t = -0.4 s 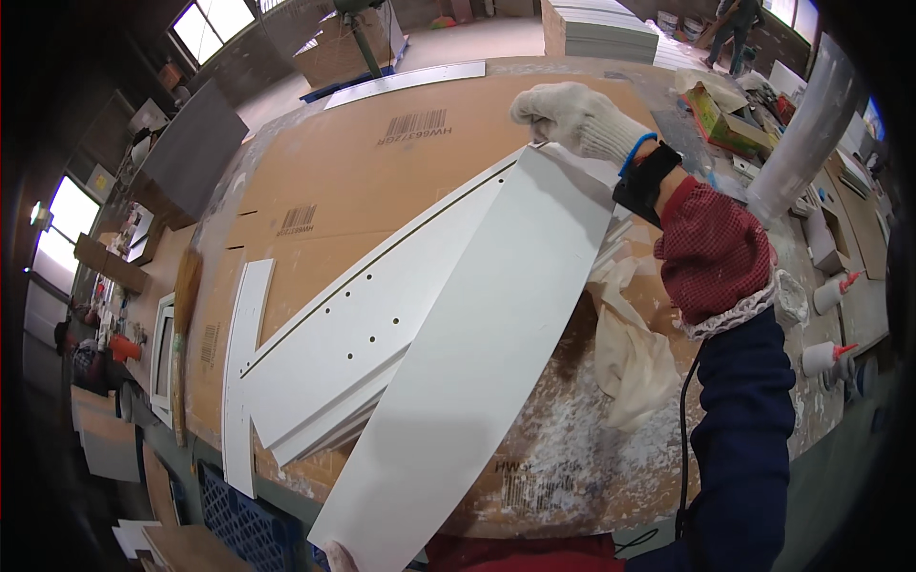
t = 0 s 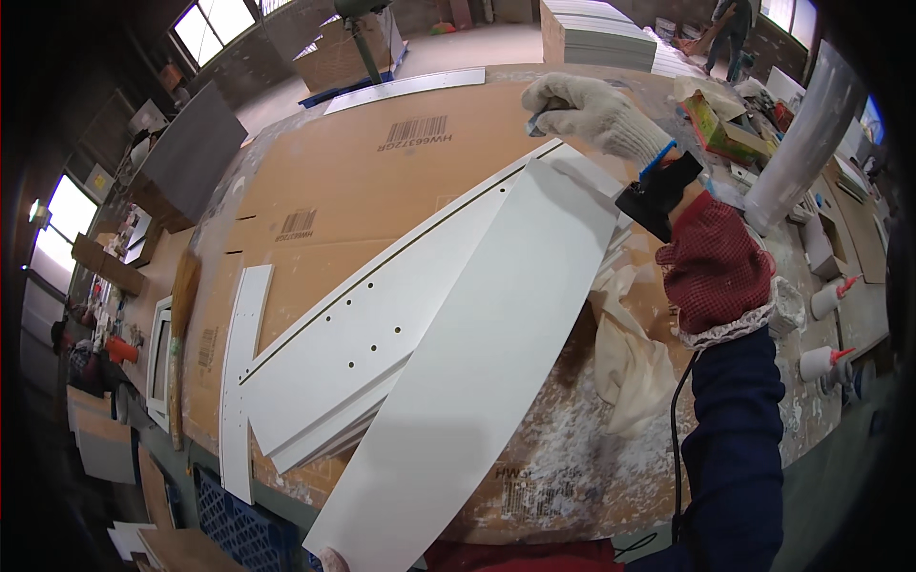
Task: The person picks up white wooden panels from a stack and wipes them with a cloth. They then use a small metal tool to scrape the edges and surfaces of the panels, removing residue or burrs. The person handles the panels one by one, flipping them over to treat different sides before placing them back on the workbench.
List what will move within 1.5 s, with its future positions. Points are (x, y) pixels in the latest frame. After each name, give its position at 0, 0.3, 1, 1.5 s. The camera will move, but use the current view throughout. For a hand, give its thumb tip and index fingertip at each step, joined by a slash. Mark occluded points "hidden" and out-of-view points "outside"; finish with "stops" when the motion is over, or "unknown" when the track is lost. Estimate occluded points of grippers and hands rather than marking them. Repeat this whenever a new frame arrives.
long plain white panel: (479, 365) (459, 346) (431, 331) (432, 322)
small metal scraper blade: (534, 126) (595, 227) (756, 343) hidden
left hand: (323, 554)/(340, 534) (324, 523)/(343, 502) (328, 505)/(359, 479) (291, 532)/(338, 519)
right hand: (541, 121)/(535, 106) (604, 233)/(600, 193) (761, 345)/(765, 332) (755, 345)/(757, 336)

